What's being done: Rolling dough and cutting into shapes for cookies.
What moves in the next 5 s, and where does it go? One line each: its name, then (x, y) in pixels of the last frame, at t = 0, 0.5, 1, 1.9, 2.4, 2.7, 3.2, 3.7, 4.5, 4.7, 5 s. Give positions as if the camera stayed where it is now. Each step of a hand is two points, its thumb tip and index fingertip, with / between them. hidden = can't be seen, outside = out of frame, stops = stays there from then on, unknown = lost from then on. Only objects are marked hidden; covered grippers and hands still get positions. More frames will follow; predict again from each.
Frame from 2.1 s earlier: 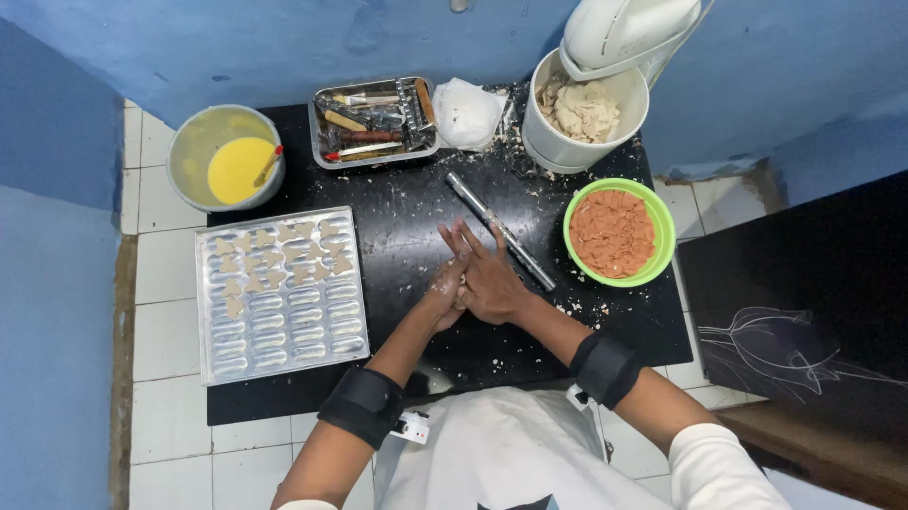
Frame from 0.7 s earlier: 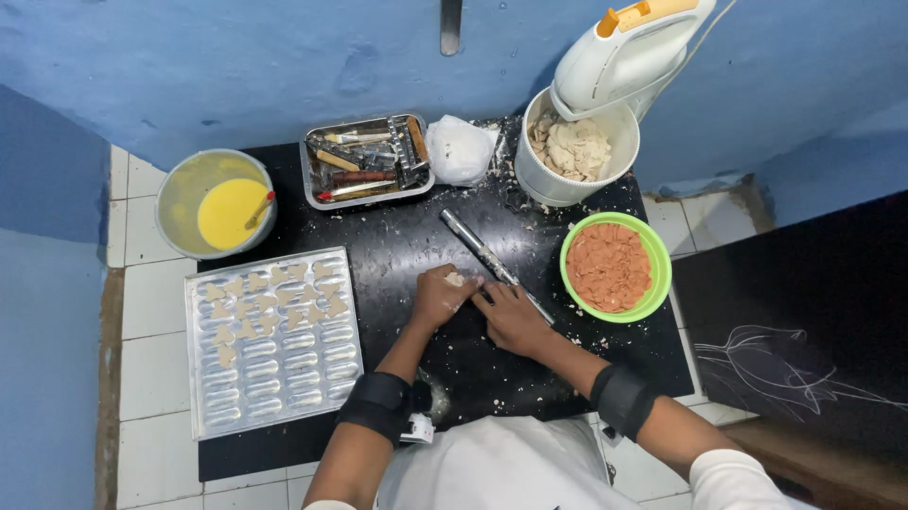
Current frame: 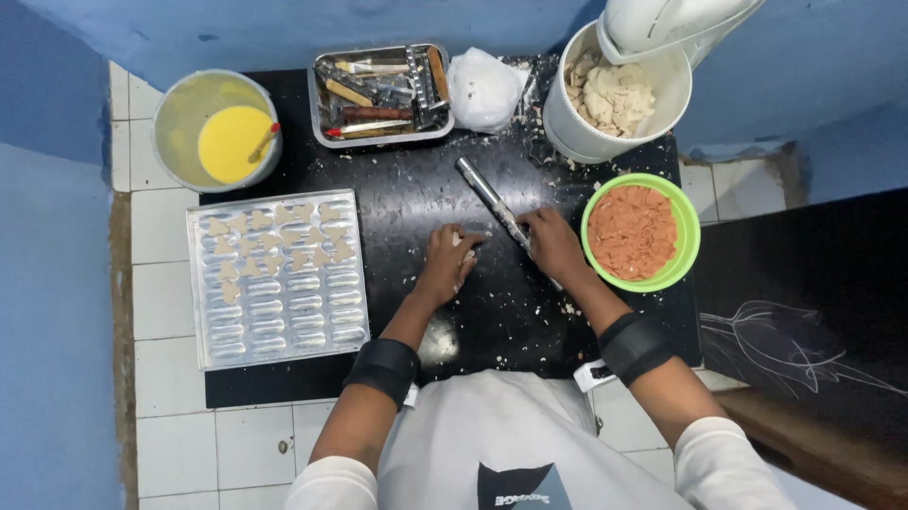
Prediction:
metal rolling pin: (511, 224) (516, 225) (470, 241) (476, 252) (475, 256) (478, 259) (479, 259) (476, 259) (475, 249) (474, 260) (475, 250)
lump of pale dough: (465, 252) (487, 260) (473, 253) stops
left hand: (474, 264)/(483, 242) (496, 262)/(492, 232) (454, 231)/(446, 205) (452, 245)/(436, 251) (453, 252)/(438, 265) (459, 255)/(445, 245) (455, 250)/(439, 251) (460, 267)/(443, 243) (454, 236)/(438, 203) (452, 263)/(431, 228) (450, 231)/(432, 200)
right hand: (535, 233)/(519, 220) (521, 242)/(534, 229) (489, 255)/(494, 240) (483, 236)/(509, 257) (488, 242)/(504, 253) (495, 247)/(505, 253) (493, 244)/(507, 258) (491, 242)/(493, 209) (483, 225)/(490, 192) (485, 251)/(495, 215) (481, 221)/(491, 185)

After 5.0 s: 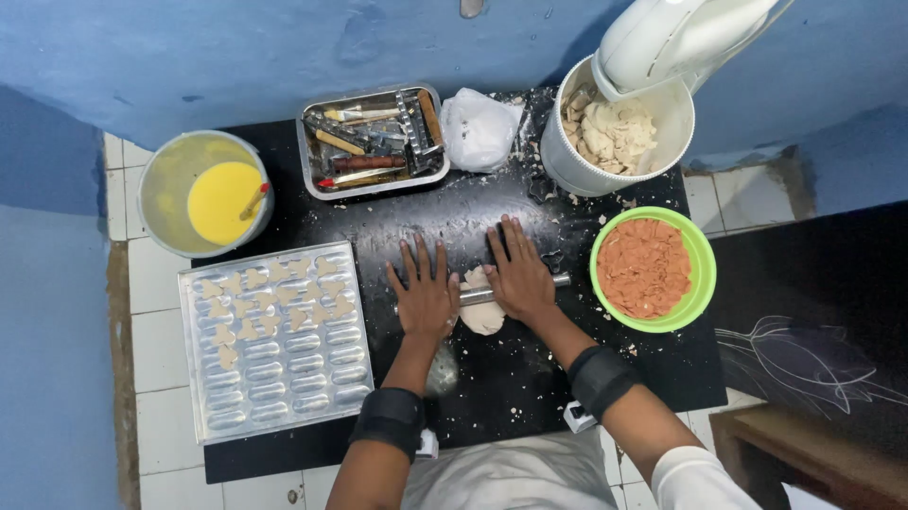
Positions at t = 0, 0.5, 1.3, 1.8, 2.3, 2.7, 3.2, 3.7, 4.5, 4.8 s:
metal rolling pin: (482, 295) (485, 310) (485, 309) (479, 297) (483, 294) (499, 245) (520, 253) (517, 261) stops
small metal cookie cutter: (553, 268) (553, 268) (553, 268) (553, 268) (553, 268) (550, 263) (548, 258) (545, 252) (478, 308) (477, 310)
left hand: (455, 276)/(435, 244) (458, 313)/(439, 279) (462, 308)/(440, 276) (452, 277)/(438, 246) (471, 356)/(481, 318) (498, 358)/(494, 304) (502, 355)/(495, 301) (499, 342)/(485, 291) (463, 337)/(442, 280) (462, 339)/(442, 282)
right hand: (486, 266)/(494, 228) (496, 308)/(504, 267) (493, 306)/(506, 263) (482, 277)/(492, 236) (509, 300)/(504, 279) (518, 265)/(529, 258) (534, 274)/(548, 264) (547, 258)/(548, 236) (475, 308)/(479, 297) (476, 313)/(478, 302)

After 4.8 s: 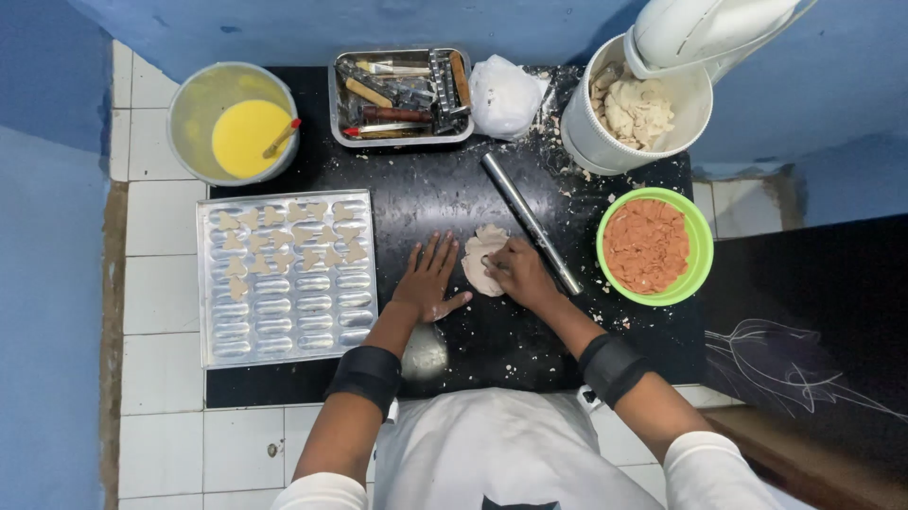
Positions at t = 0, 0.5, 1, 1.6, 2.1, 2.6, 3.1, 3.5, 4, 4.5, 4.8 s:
lump of pale dough: (485, 261) (485, 261) (485, 261) (485, 261) (485, 261) (490, 257) (488, 266) (488, 269) (489, 283) stops
left hand: (470, 298)/(453, 242) (469, 293)/(452, 240) (470, 295)/(452, 242) (472, 296)/(453, 242) (471, 296)/(453, 242) (478, 258)/(472, 219) (470, 261)/(473, 242) (472, 262)/(474, 251) (487, 293)/(476, 257) (486, 300)/(474, 262) (485, 305)/(475, 270)
right hand: (486, 273)/(488, 263) (487, 269)/(486, 256) (485, 265)/(487, 253) (485, 267)/(486, 257) (487, 265)/(490, 256) (520, 267)/(518, 234) (500, 256)/(499, 236) (506, 265)/(503, 243) (496, 287)/(503, 251) (496, 292)/(500, 267) (495, 298)/(502, 268)

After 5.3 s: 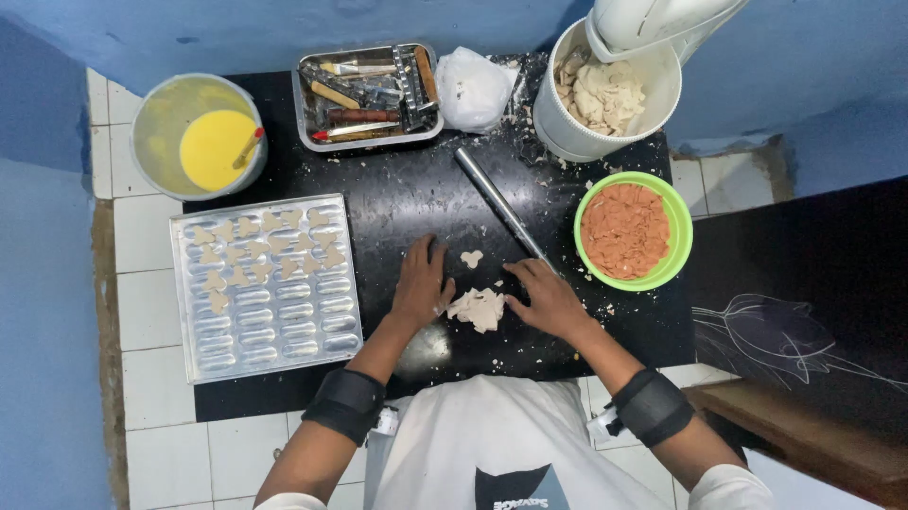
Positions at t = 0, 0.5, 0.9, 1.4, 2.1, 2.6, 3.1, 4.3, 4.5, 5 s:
small metal cookie cutter: hidden (497, 266) (466, 260) (466, 259) (470, 266) (472, 266) (471, 266) (474, 240) (457, 251) hidden
three-lobed dough cookie: (471, 258) (471, 258) (471, 258) (471, 258) (470, 267) (471, 267) (469, 267) (474, 241) (455, 252) (398, 267)
left hand: (453, 282)/(447, 249) (453, 278)/(441, 234) (451, 279)/(441, 234) (454, 281)/(441, 235) (455, 285)/(442, 236) (456, 286)/(442, 235) (457, 288)/(441, 235) (450, 219)/(475, 228) (433, 228)/(462, 238) (393, 259)/(397, 249)
right hand: (507, 299)/(507, 265) (503, 277)/(491, 253) (481, 271)/(452, 253) (470, 275)/(461, 250) (471, 280)/(467, 255) (473, 279)/(469, 254) (471, 279)/(469, 254) (474, 255)/(478, 227) (465, 266)/(462, 248) (465, 276)/(458, 239)

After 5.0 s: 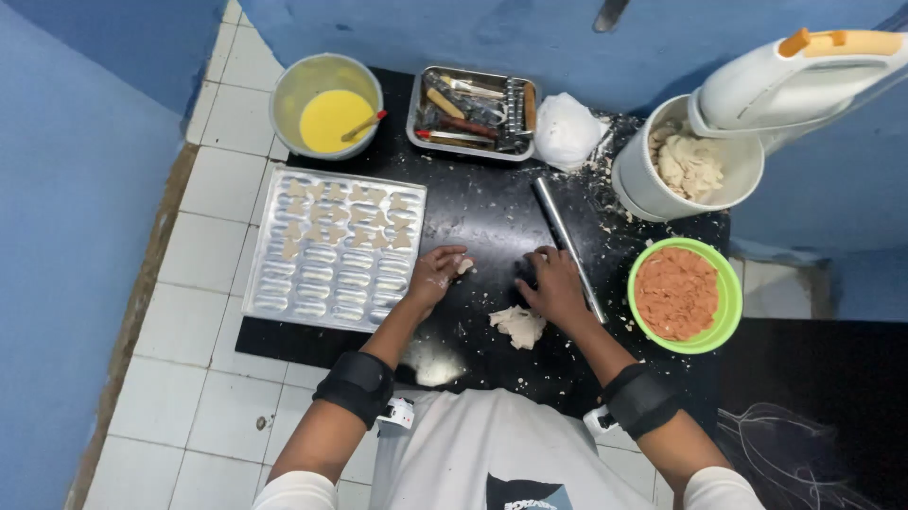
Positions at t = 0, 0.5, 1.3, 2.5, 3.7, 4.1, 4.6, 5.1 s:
lump of pale dough: (518, 326) (518, 326) (518, 326) (518, 326) (495, 332) (491, 311) (472, 303) (488, 291)
three-lobed dough cookie: (464, 265) (393, 291) (323, 261) (324, 252) (307, 252) stops
left hand: (461, 257)/(465, 250) (388, 285)/(379, 262) (312, 262)/(304, 239) (294, 287)/(309, 259) (471, 311)/(481, 298) (482, 267)/(500, 280) (501, 281)/(493, 298) (508, 247)/(516, 267)
right hand: (525, 291)/(527, 255) (398, 287)/(399, 279) (319, 263)/(323, 255) (335, 263)/(321, 247) (498, 343)/(489, 318) (491, 321)/(488, 296) (547, 330)/(537, 311) (523, 276)/(518, 261)

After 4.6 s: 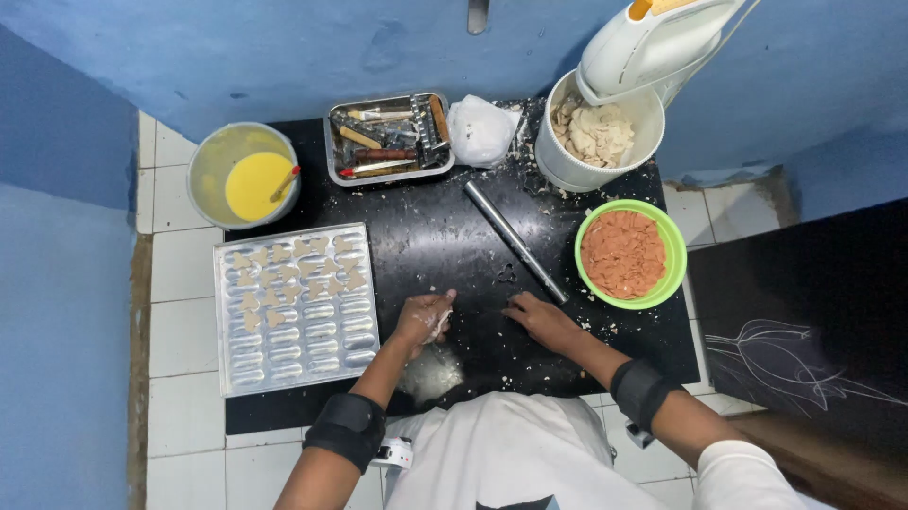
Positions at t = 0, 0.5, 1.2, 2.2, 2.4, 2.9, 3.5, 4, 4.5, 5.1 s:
metal rolling pin: (515, 242) (515, 242) (515, 242) (515, 242) (515, 242) (515, 242) (511, 243) (518, 248) (540, 254) (545, 267)
lump of pale dough: (438, 320) (449, 298) hidden hidden hidden hidden hidden hidden (469, 268) (483, 253)
left hand: (455, 294)/(454, 311) (451, 261)/(466, 276) (461, 282)/(452, 288) (444, 307)/(439, 309) (439, 314)/(436, 312) (438, 322)/(439, 315) (438, 319)/(438, 314) (439, 319)/(437, 317) (480, 278)/(460, 241) (486, 251)/(473, 246)
right hand: (512, 325)/(498, 310) (468, 286)/(459, 274) (478, 138)/(474, 141) (496, 238)/(495, 231) (492, 274)/(470, 243) (490, 284)/(489, 249) (509, 289)/(498, 258) (512, 262)/(503, 229) (549, 271)/(544, 239) (541, 270)/(542, 240)

